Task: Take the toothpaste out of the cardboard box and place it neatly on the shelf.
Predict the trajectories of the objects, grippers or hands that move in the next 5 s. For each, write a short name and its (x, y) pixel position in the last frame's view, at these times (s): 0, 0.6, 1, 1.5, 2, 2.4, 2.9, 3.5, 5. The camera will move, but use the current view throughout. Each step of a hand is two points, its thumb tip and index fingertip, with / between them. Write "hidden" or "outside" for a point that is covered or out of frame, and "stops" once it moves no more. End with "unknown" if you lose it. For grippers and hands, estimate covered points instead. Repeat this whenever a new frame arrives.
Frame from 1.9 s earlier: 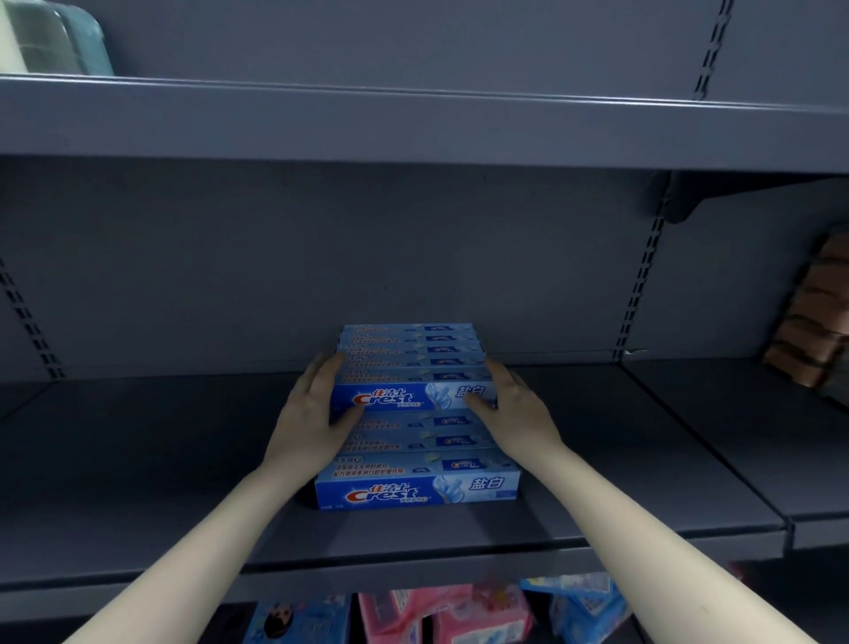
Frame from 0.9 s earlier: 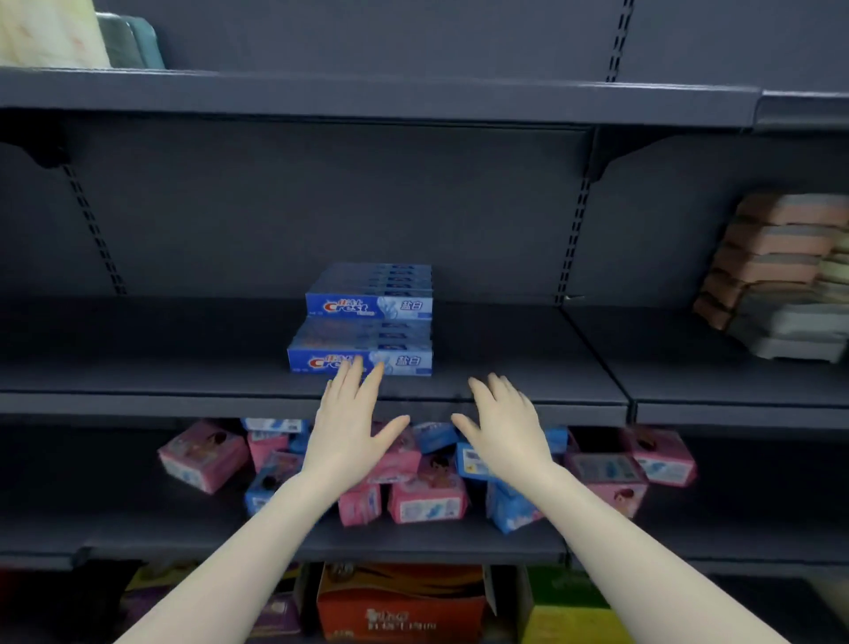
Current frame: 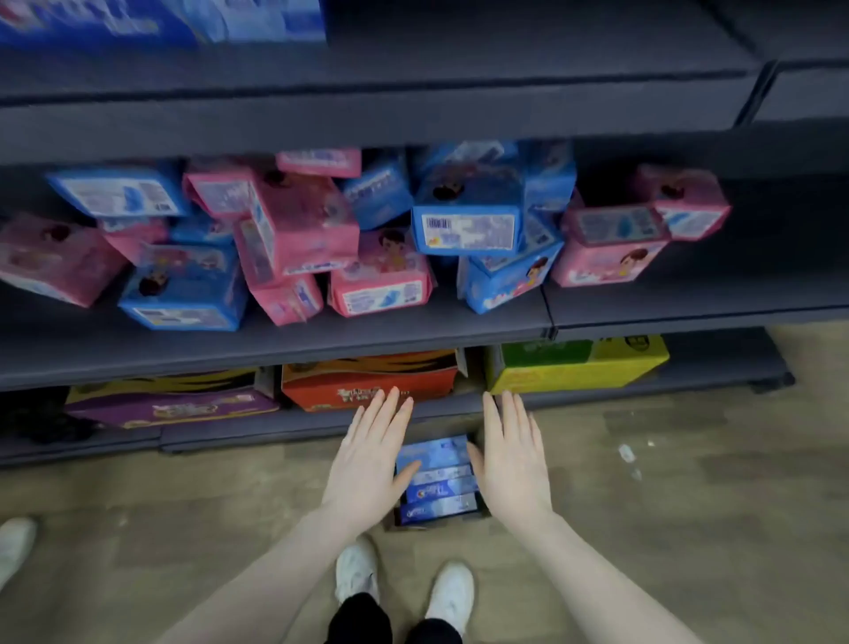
blue Crest toothpaste box: (434, 461) (434, 461) (434, 461) (434, 461) (434, 461) (433, 460) (435, 459) (439, 473) (453, 467)
left hand: (419, 461)/(406, 401) (431, 481)/(422, 438) (433, 489)/(424, 445) (417, 466)/(414, 438) (415, 473)/(415, 463) (416, 464)/(414, 443) (414, 460)/(414, 444) (439, 498)/(415, 466) (439, 488)/(435, 469)
right hand: (470, 458)/(490, 405) (455, 493)/(467, 460) (447, 483)/(457, 442) (451, 465)/(451, 430) (457, 460)/(456, 433) (452, 465)/(449, 433) (455, 467)/(448, 440) (469, 470)/(457, 449) (446, 451)/(452, 452)

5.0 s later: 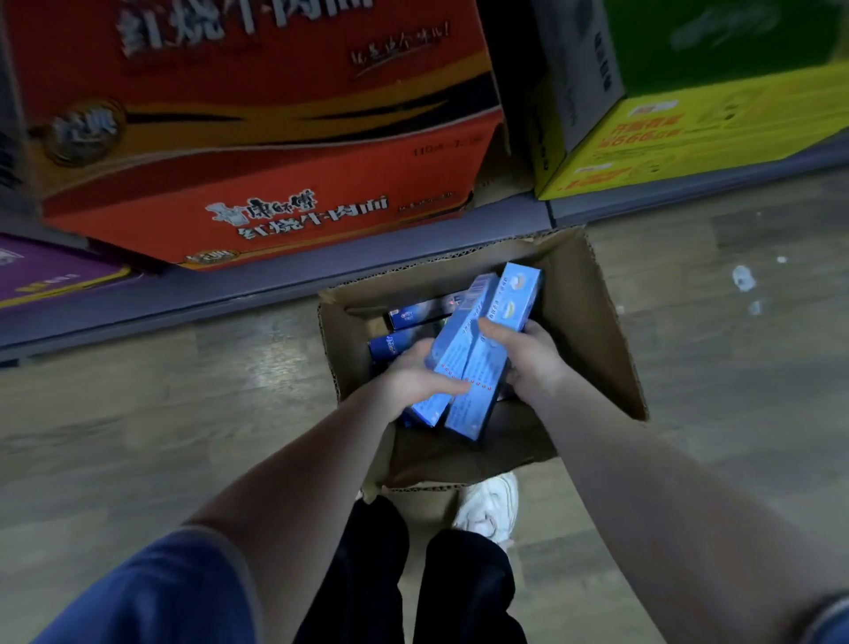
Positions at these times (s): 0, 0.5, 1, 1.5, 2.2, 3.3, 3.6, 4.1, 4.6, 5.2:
blue Crest toothpaste box: (454, 348) (462, 329) hidden hidden hidden hidden hidden hidden hidden hidden
blue Crest toothpaste box: (494, 351) (566, 347) hidden hidden hidden hidden hidden hidden hidden hidden
left hand: (470, 391)/(455, 353) (479, 368)/(459, 334) unknown
right hand: (474, 321)/(484, 319) (517, 273)/(519, 265) unknown

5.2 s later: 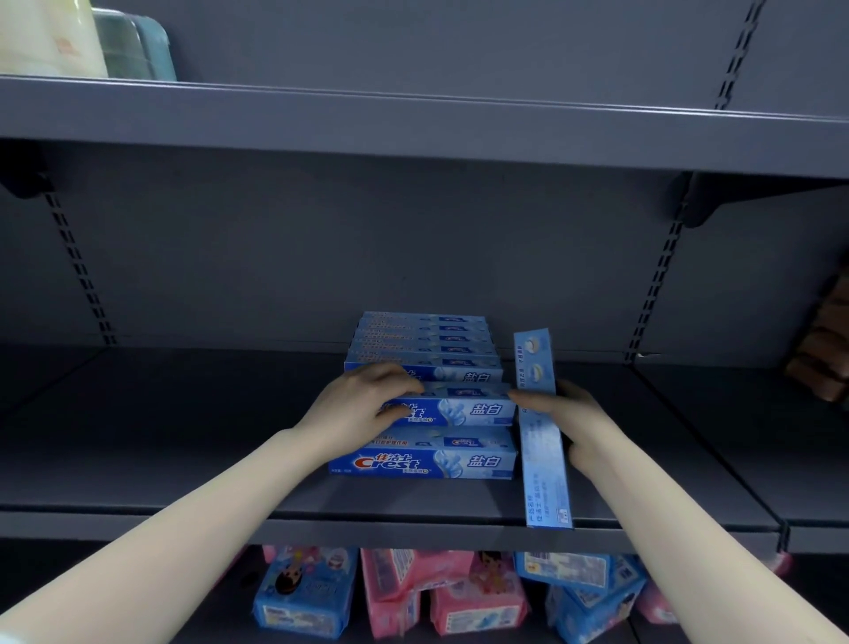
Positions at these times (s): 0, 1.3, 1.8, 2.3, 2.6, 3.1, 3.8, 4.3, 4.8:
blue Crest toothpaste box: (543, 428) (484, 412) (447, 395) (454, 384) (467, 373) (478, 347) (463, 332) (432, 378) (429, 412)
left hand: (407, 406)/(419, 387) (433, 376)/(429, 340) (379, 382)/(372, 352) (381, 373)/(384, 354) (403, 388)/(389, 368) (447, 404)/(430, 373) (455, 415)/(454, 374) (381, 359)/(374, 316) (355, 401)/(363, 375)
right hand: (506, 395)/(514, 381) (463, 422)/(467, 393) (502, 427)/(509, 399) (522, 392)/(523, 365) (531, 375)/(551, 353) (483, 338)/(486, 329) (464, 370)/(472, 340) (473, 401)/(464, 362) (473, 418)/(469, 389)

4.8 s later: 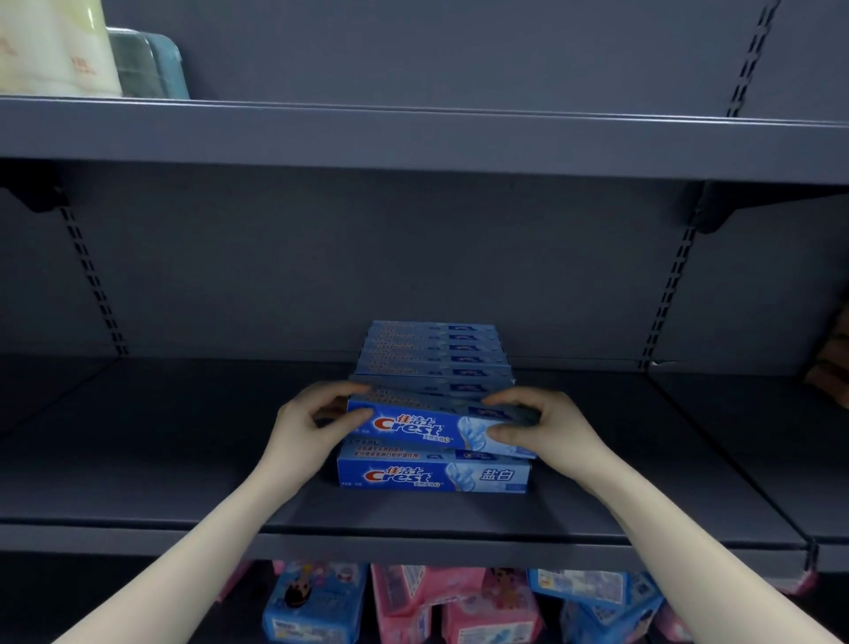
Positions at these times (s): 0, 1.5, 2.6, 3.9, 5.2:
blue Crest toothpaste box: (442, 425) (434, 419) (460, 450) hidden hidden
left hand: (366, 413)/(374, 387) (372, 413)/(351, 368) outside/(463, 535) outside outside
right hand: (486, 430)/(481, 400) (494, 420)/(521, 372) outside/(630, 551) outside outside

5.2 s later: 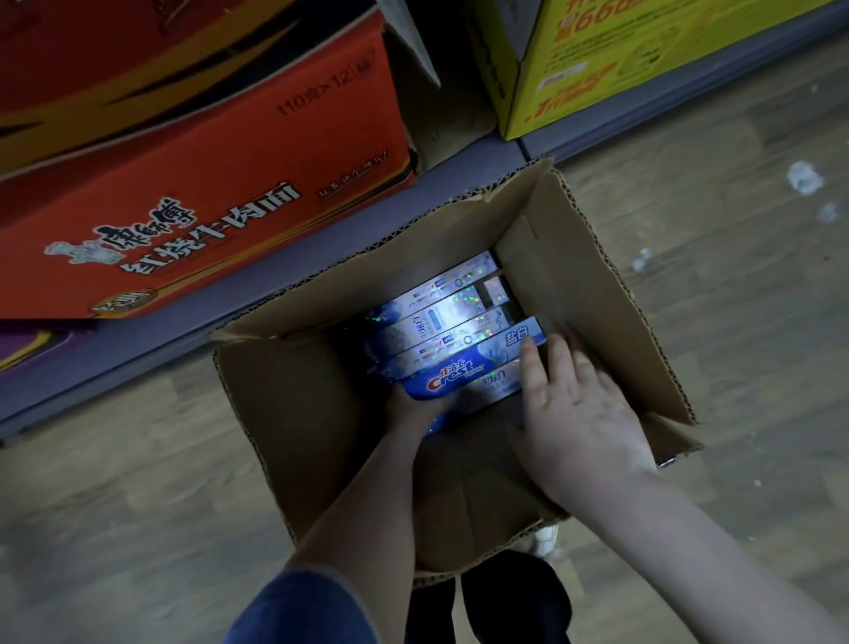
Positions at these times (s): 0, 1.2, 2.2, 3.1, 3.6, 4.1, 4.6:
blue Crest toothpaste box: (474, 360) (463, 367) (468, 365) (476, 372) (459, 367) (383, 384) hidden
left hand: (453, 402)/(418, 386) (425, 405)/(427, 418) (439, 403)/(432, 364) (434, 399)/(440, 399) (412, 393)/(425, 349) (210, 463)/(247, 366) unknown
right hand: (513, 392)/(527, 319) (513, 368)/(511, 310) (517, 384)/(511, 329) (516, 390)/(510, 346) (519, 375)/(514, 317) (547, 397)/(535, 274) unknown

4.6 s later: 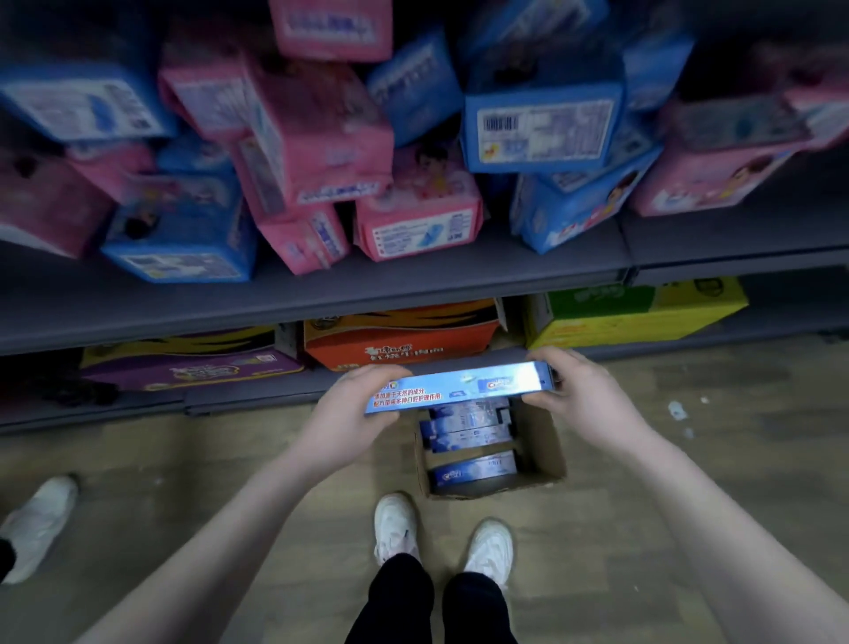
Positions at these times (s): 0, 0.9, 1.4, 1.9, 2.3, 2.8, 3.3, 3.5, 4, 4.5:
blue Crest toothpaste box: (458, 388) hidden hidden hidden hidden hidden outside outside hidden hidden

